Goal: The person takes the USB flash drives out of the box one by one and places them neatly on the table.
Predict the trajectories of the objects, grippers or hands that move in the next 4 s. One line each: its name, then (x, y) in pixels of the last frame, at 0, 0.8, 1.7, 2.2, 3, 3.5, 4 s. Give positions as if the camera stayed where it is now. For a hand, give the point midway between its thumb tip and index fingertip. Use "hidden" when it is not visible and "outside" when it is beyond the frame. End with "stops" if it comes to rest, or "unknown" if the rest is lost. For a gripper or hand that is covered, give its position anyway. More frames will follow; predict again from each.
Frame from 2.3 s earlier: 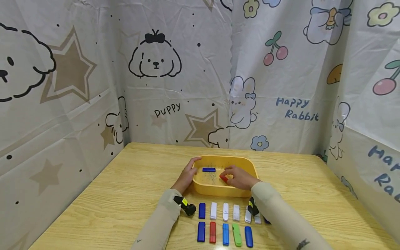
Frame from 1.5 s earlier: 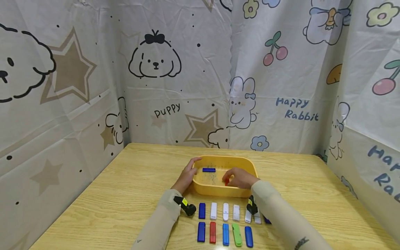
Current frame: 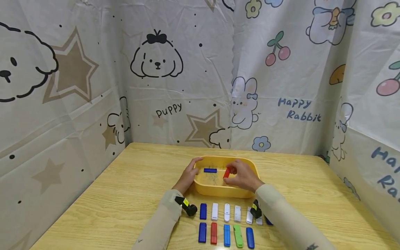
red USB flash drive: (227, 173) (240, 183) (255, 211) (260, 227) (264, 236) stops
right hand: (220, 172) (232, 182) (244, 209) (249, 225) (254, 234) stops

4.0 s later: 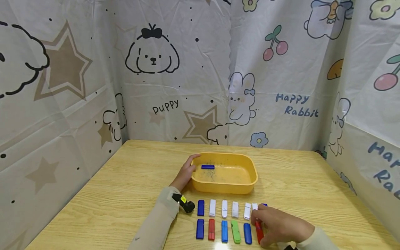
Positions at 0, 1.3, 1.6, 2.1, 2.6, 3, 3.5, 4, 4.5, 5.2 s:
right hand: (250, 230) (244, 218) (244, 216) (240, 208) (230, 188) (218, 172) (207, 166) (203, 167) stops

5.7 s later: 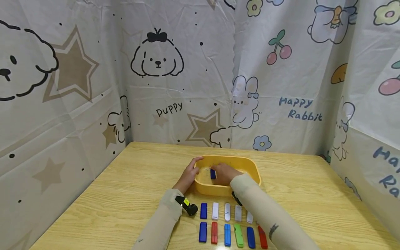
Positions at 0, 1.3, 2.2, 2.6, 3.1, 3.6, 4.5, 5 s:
dark blue USB flash drive: (212, 174) (213, 178) (234, 172) (256, 193) (274, 229) (276, 236) stops
right hand: (207, 174) (209, 179) (228, 173) (248, 192) (264, 224) (267, 232) stops

